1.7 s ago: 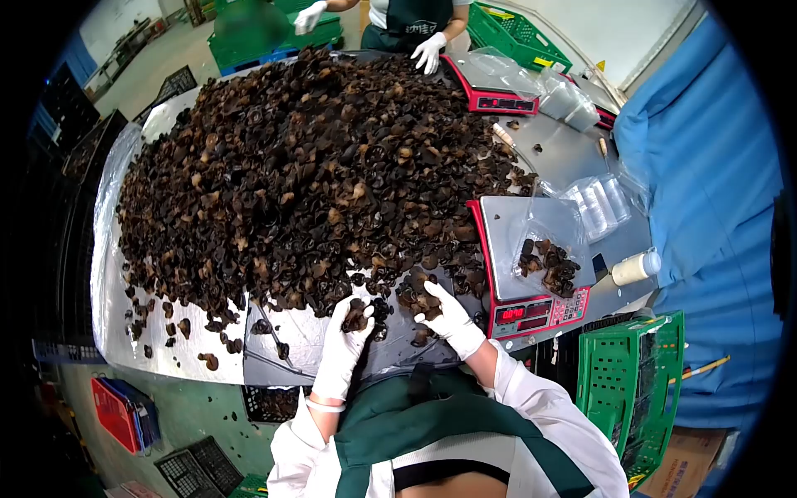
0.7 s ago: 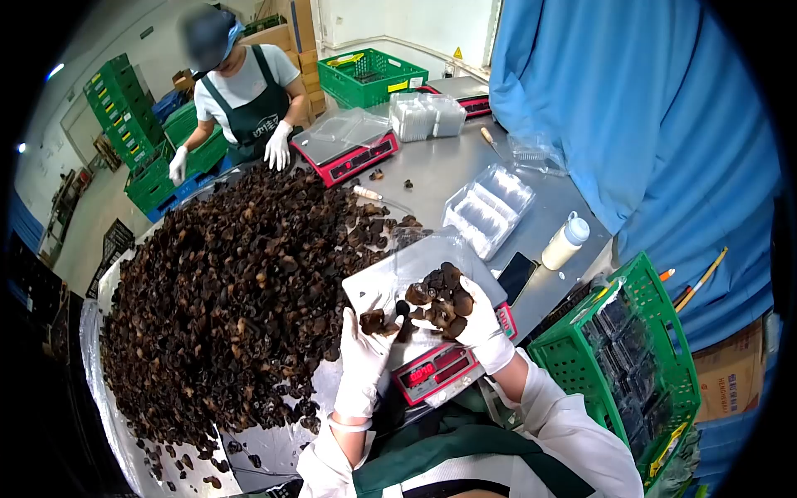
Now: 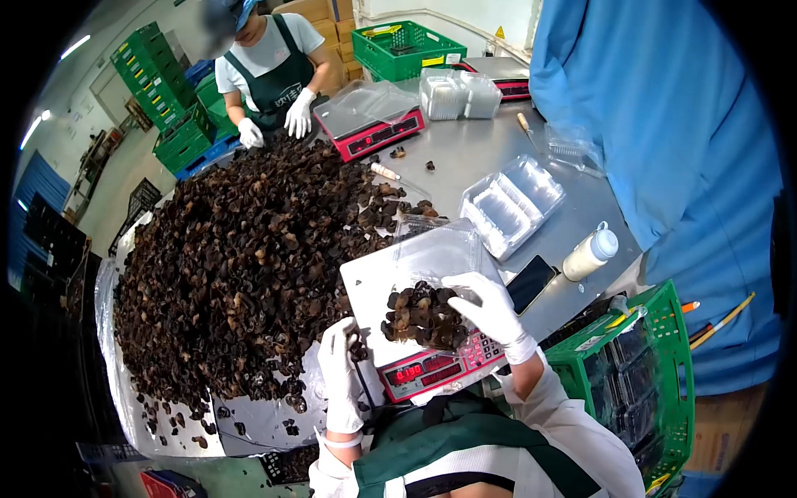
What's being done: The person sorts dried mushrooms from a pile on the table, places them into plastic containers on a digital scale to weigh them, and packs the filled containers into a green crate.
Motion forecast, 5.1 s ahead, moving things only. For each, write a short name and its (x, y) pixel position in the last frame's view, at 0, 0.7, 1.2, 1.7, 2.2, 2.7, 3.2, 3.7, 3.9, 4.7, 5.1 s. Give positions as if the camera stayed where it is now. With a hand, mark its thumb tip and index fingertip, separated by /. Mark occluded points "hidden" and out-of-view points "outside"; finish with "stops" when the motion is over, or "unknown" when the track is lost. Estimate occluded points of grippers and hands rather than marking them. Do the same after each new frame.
brown mushroom piece: hidden hidden (319, 410) (271, 433) (274, 443) (258, 423) hidden hidden hidden hidden hidden
handful of dark mushrooms: hidden hidden hidden hidden hidden hidden (310, 392) (344, 394) (347, 394) (351, 373) (427, 303)
small bunch of dark mushrooms: hidden hidden hidden hidden hidden hidden hidden hidden (254, 396) (291, 381) (380, 306)
left hand: (341, 330)/(350, 321) (352, 392)/(361, 384) (319, 414)/(336, 404) (283, 434)/(282, 425) (278, 447)/(281, 444) (260, 428)/(252, 424) (252, 396)/(245, 385) (261, 398)/(253, 388) (249, 398)/(251, 393) (274, 375)/(291, 365) (367, 303)/(377, 299)
right hand: (451, 302)/(447, 283) (402, 321)/(396, 311) (324, 414)/(310, 405) (273, 430)/(267, 423) (279, 441)/(277, 440) (289, 412)/(272, 384) (291, 387)/(287, 380) (327, 388)/(329, 377) (343, 402)/(333, 386) (364, 358)/(335, 346) (445, 288)/(431, 281)

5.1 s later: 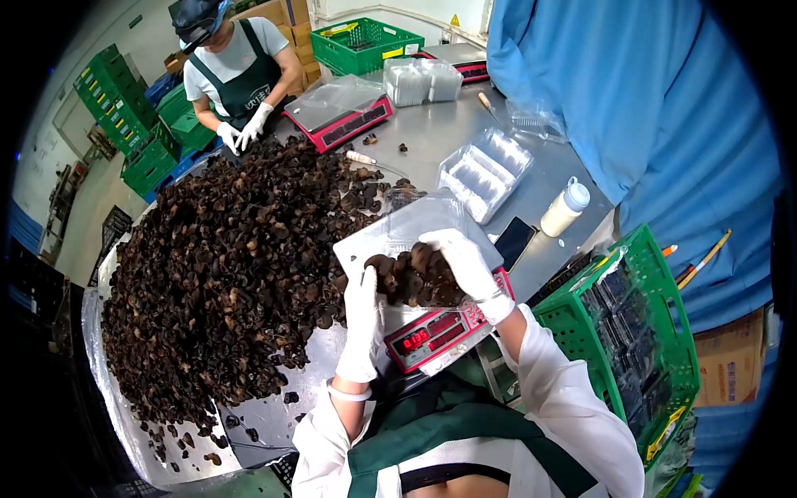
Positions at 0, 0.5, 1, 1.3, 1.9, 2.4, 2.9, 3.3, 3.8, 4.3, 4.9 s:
clear plastic clamshell container: (418, 256) (418, 256) (420, 260) (425, 256) (424, 282) (425, 336) (657, 303) (633, 284) hidden hidden hidden
clear plastic clamshell container: hidden hidden hidden hidden hidden hidden hidden hidden (483, 168) (483, 173) (412, 263)
small bunch of dark mushrooms: (382, 270) (409, 266) hidden hidden hidden hidden hidden hidden hidden hidden hidden
left hand: (369, 268)/(378, 265) (407, 284)/(404, 269) (376, 301)/(360, 282) (402, 298)/(390, 277) (389, 314)/(389, 308) (369, 316)/(370, 308) (429, 296)/(432, 280) (451, 310)/(457, 300) (408, 370)/(402, 358) (338, 421)/(329, 414) (277, 341)/(269, 336)
right hand: (442, 242)/(427, 238) (484, 217)/(462, 218) (479, 223)/(478, 208) (483, 219)/(482, 199) (471, 292)/(468, 302) (464, 317)/(476, 273) (667, 316)/(689, 296) (641, 273)/(642, 268) (479, 197)/(482, 201) (484, 201)/(496, 197) (431, 333)/(432, 320)

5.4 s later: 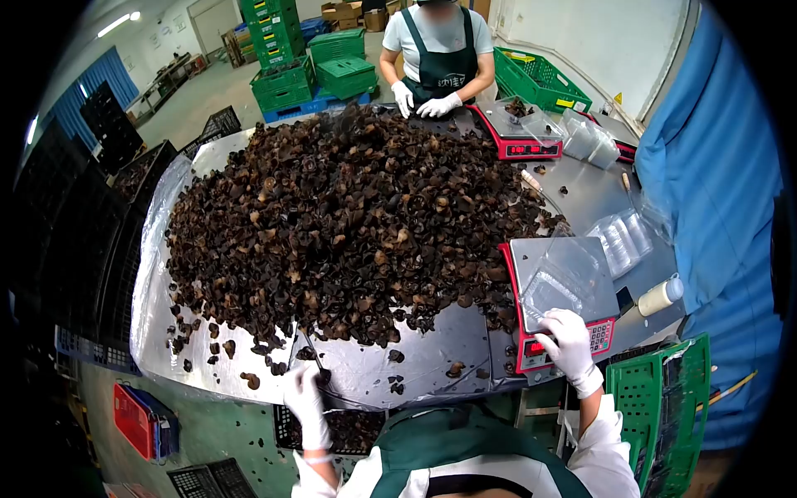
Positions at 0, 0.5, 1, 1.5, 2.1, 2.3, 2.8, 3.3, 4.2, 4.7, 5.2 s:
handful of dark mushrooms: hidden hidden hidden hidden hidden hidden hidden hidden (455, 349) (439, 334) (479, 322)
left hand: (311, 372)/(307, 372) (274, 369)/(265, 362) (417, 256)/(408, 223) (397, 295)/(396, 272) (422, 369)/(426, 347) (419, 368)/(419, 348) (314, 399)/(311, 389) (400, 387)/(394, 373) (433, 370)/(435, 354) (395, 338)/(401, 323) (440, 311)/(454, 303)
right hand: (538, 339)/(544, 324) (451, 225)/(449, 218) (430, 245)/(405, 197) (421, 282)/(406, 247) (456, 354)/(447, 326) (473, 335)/(478, 305) (528, 321)/(528, 306) (461, 360)/(458, 326) (464, 346)/(457, 327) (471, 322)/(455, 309) (500, 303)/(483, 295)

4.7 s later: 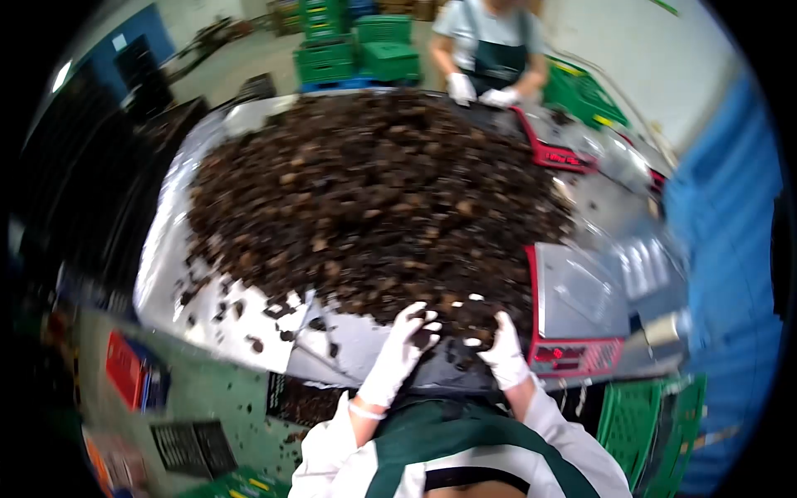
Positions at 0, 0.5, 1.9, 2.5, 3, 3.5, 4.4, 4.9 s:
handful of dark mushrooms: (458, 324) (499, 318) (583, 306) stops
brown mushroom piece: hidden hidden hidden hidden (610, 306) (524, 347) (433, 381) hidden
left hand: (414, 320)/(422, 306) (464, 300)/(478, 295) (556, 297)/(559, 273) (510, 370)/(508, 365) (463, 361)/(464, 352) (521, 367)/(521, 339) (427, 371)/(430, 371) (354, 369)/(346, 370)
right hand: (492, 316)/(477, 301) (523, 303)/(507, 291) (607, 308)/(611, 294) (610, 306)/(615, 289) (613, 314)/(619, 304) (528, 362)/(533, 353) (437, 397)/(439, 388) (443, 311)/(458, 292)

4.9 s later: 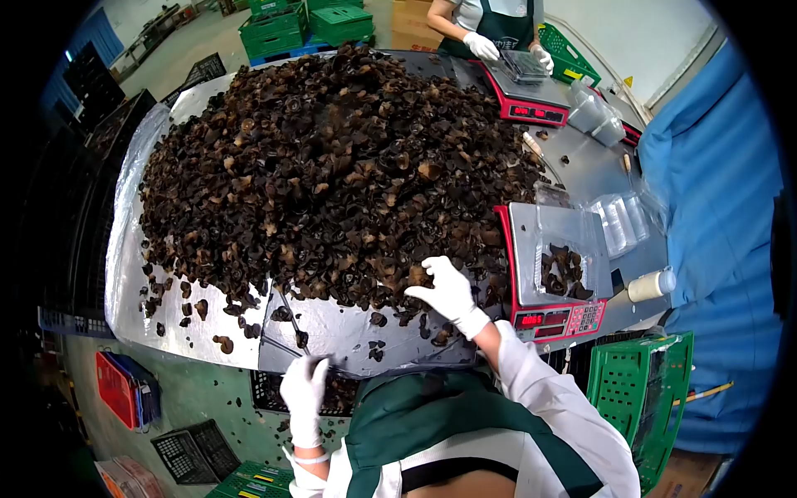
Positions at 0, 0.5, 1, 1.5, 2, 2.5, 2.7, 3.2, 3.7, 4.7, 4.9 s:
small bunch of dark mushrooms: hidden hidden (401, 333) (390, 325) (417, 318) (578, 265) (569, 260) hidden hidden hidden hidden
left hand: (325, 361)/(317, 363) (399, 319)/(400, 309) (393, 333)/(392, 332) (389, 332)/(379, 313) (403, 332)/(399, 330) (341, 339)/(345, 337) (350, 342)/(359, 342) (329, 385)/(326, 378) (393, 313)/(383, 283) (378, 361)/(350, 334) (389, 359)/(365, 329)
right hand: (412, 287)/(426, 265) (450, 284)/(437, 277) (437, 307)/(435, 306) (443, 294)/(429, 290) (418, 315)/(410, 316) (584, 271)/(589, 268) (560, 278)/(554, 268) (459, 296)/(455, 279) (429, 347)/(430, 330) (460, 318)/(452, 302) (436, 317)/(432, 286)

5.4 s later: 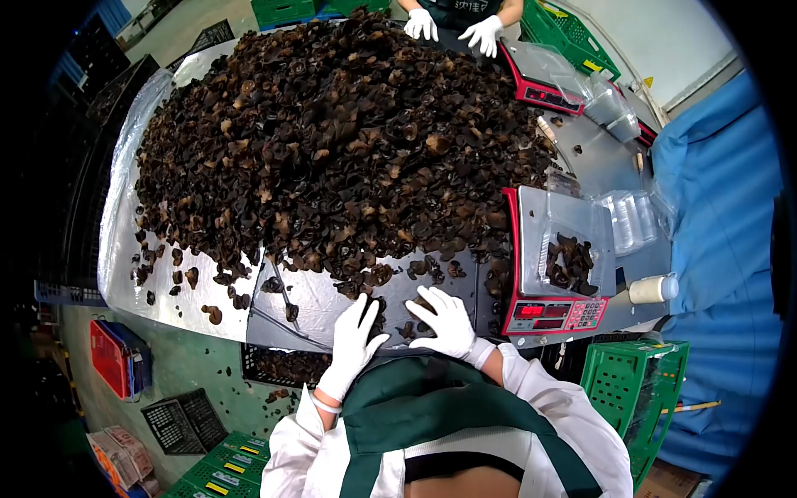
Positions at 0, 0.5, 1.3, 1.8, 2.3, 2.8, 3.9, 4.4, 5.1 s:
handful of dark mushrooms: (425, 311) (422, 292) (540, 257) (592, 248) (595, 263) hidden hidden hidden hidden
small bunch of dark mushrooms: (374, 314) (372, 312) (494, 256) (569, 237) (566, 252) hidden hidden hidden hidden
left hand: (388, 337)/(377, 303) (377, 322)/(375, 306) (467, 240)/(490, 229) (568, 228)/(570, 219) (549, 249)/(551, 244) (528, 253)/(530, 247) (438, 295)/(439, 292) (586, 269)/(582, 249) (548, 281)/(553, 263)
right hand: (412, 345)/(410, 302) (418, 297)/(417, 287) (565, 240)/(541, 223) (618, 232)/(602, 224) (605, 252)/(601, 238) (580, 234)/(584, 218) (611, 265)/(612, 255) (622, 263)/(622, 255) (606, 267)/(609, 261)

